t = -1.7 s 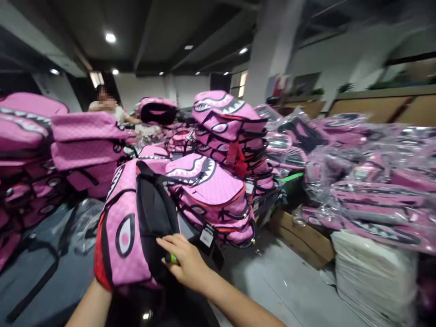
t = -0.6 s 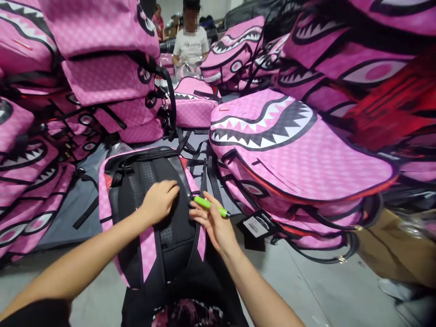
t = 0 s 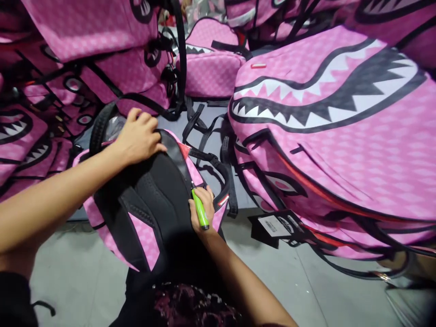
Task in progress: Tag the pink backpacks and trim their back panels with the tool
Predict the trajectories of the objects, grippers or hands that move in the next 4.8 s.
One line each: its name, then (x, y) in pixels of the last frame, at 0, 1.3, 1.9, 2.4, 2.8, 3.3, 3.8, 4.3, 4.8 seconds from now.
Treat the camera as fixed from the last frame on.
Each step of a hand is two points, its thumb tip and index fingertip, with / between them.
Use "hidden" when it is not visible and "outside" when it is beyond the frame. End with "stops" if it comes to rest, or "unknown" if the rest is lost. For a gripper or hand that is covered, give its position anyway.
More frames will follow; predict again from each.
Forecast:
pink shark backpack with black back panel: (150, 195) (134, 187) (134, 191) (135, 228) (143, 229) (144, 218) (144, 215) (142, 214) (141, 215)
green pen-shaped tool: (200, 209) (209, 178) (208, 177) (202, 225) (167, 210) (166, 223) (170, 185) (162, 185) (160, 185)
left hand: (173, 155)/(160, 145) (181, 184)/(181, 183) (176, 187)/(173, 177) (175, 221)/(163, 205) (134, 192)/(130, 189) (158, 183)/(161, 145) (154, 179)/(160, 145) (151, 180)/(156, 148) (147, 177)/(147, 149)
right hand: (192, 201)/(195, 192) (192, 175)/(193, 183) (191, 176)/(193, 183) (167, 209)/(164, 187) (158, 197)/(148, 189) (159, 213)/(148, 204) (158, 187)/(160, 185) (152, 191)/(151, 185) (155, 190)/(150, 188)

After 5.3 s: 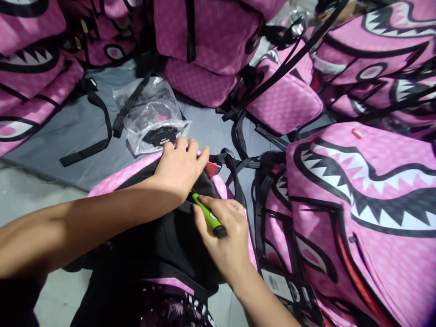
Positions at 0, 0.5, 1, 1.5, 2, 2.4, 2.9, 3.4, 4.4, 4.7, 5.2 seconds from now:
pink shark backpack with black back panel: (167, 227) (161, 225) (159, 227) (160, 224) (159, 220) (162, 220) (161, 220) (164, 220) (165, 222) (169, 227) (168, 259)
green pen-shaped tool: (208, 215) (209, 215) (202, 207) (206, 209) (206, 203) (210, 209) (206, 206) (205, 204) (203, 200) (206, 202) (174, 222)
left hand: (190, 171)/(203, 148) (190, 169)/(202, 149) (190, 169)/(200, 150) (192, 172)/(202, 150) (194, 175)/(203, 151) (194, 175)/(203, 150) (190, 172)/(202, 150) (186, 164)/(200, 150) (187, 166)/(200, 148) (183, 169)/(201, 148) (132, 192)/(159, 145)
right hand: (194, 205)/(194, 200) (196, 204)/(195, 202) (193, 204)/(192, 198) (195, 205)/(195, 198) (198, 206)/(195, 199) (202, 206)/(193, 202) (200, 204)/(193, 200) (196, 202)/(190, 195) (193, 200)/(191, 192) (197, 201)/(195, 195) (166, 223)/(164, 220)

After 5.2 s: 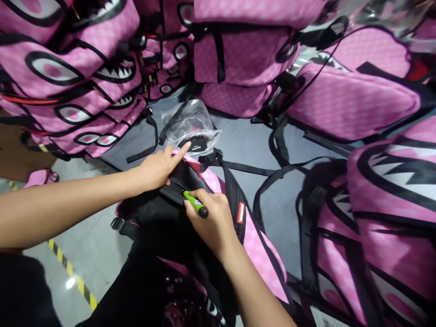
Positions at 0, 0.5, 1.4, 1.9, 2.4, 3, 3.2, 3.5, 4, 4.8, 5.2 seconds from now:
pink shark backpack with black back panel: (187, 232) (185, 230) (170, 208) (166, 206) (168, 204) (168, 203) (167, 202) (168, 204) (166, 201) (165, 206) (166, 210)
green pen-shaped tool: (195, 203) (195, 199) (176, 186) (173, 183) (177, 184) (176, 185) (175, 184) (177, 185) (175, 183) (175, 184) (215, 169)
left hand: (167, 179)/(189, 145) (162, 171)/(183, 147) (164, 165)/(183, 146) (167, 166)/(184, 146) (167, 167)/(184, 146) (167, 166)/(184, 146) (167, 167)/(184, 146) (167, 168)/(184, 146) (167, 168)/(184, 146) (166, 165)/(184, 146) (161, 166)/(179, 148)
right hand: (188, 201)/(187, 199) (185, 198)/(184, 193) (169, 185)/(164, 177) (169, 184)/(165, 176) (171, 185)/(167, 177) (169, 183)/(169, 178) (170, 184)/(169, 178) (170, 184)/(167, 177) (171, 184)/(168, 178) (172, 184)/(169, 177) (199, 153)/(193, 146)

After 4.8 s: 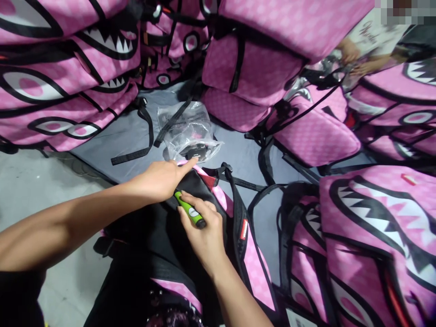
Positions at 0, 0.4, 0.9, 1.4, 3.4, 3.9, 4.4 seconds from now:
pink shark backpack with black back panel: (177, 236) (177, 241) (183, 232) (183, 233) (169, 230) (405, 196) outside
green pen-shaped tool: (189, 209) (279, 222) (199, 148) (210, 148) hidden hidden hidden
left hand: (174, 180)/(196, 159) (169, 182)/(191, 161) (175, 179)/(192, 160) (174, 180)/(192, 159) (156, 201)/(153, 181) unknown
right hand: (185, 208)/(182, 199) (244, 189)/(240, 181) (200, 154)/(199, 148) (210, 149)/(205, 148) (229, 228)/(217, 234) unknown

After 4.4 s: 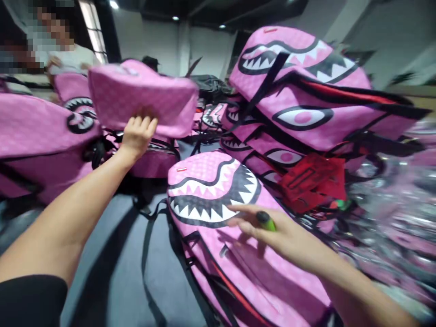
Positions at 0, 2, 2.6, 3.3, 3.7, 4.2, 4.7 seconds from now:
pink shark backpack with black back panel: (143, 102) (137, 163) stops
pink shark backpack with black back panel: (238, 227) outside outside outside outside outside outside
green pen-shaped tool: (266, 221) outside outside outside outside outside (132, 326)
left hand: (152, 125)/(156, 119) outside outside outside/(79, 309) outside/(93, 317) outside outside
right hand: (232, 217)/(224, 206) outside outside outside outside outside outside

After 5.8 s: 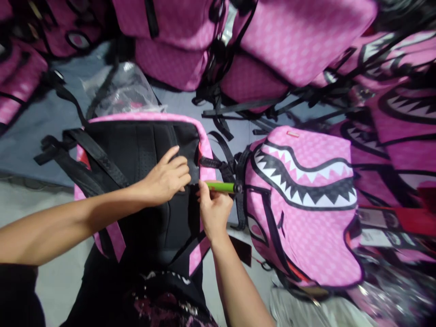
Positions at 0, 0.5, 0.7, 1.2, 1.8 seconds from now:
pink shark backpack with black back panel: (144, 186) (151, 205) (150, 217) (181, 303) (180, 250)
green pen-shaped tool: (219, 187) (213, 187) (231, 203) (212, 253) (204, 246)
left hand: (187, 185)/(183, 182) (182, 186)/(182, 173) (179, 181)/(175, 164) (180, 232)/(171, 221) (172, 200)/(199, 158)
right hand: (199, 182)/(196, 192) (198, 184)/(197, 191) (216, 194)/(216, 181) (189, 242)/(181, 227) (181, 236)/(179, 219)

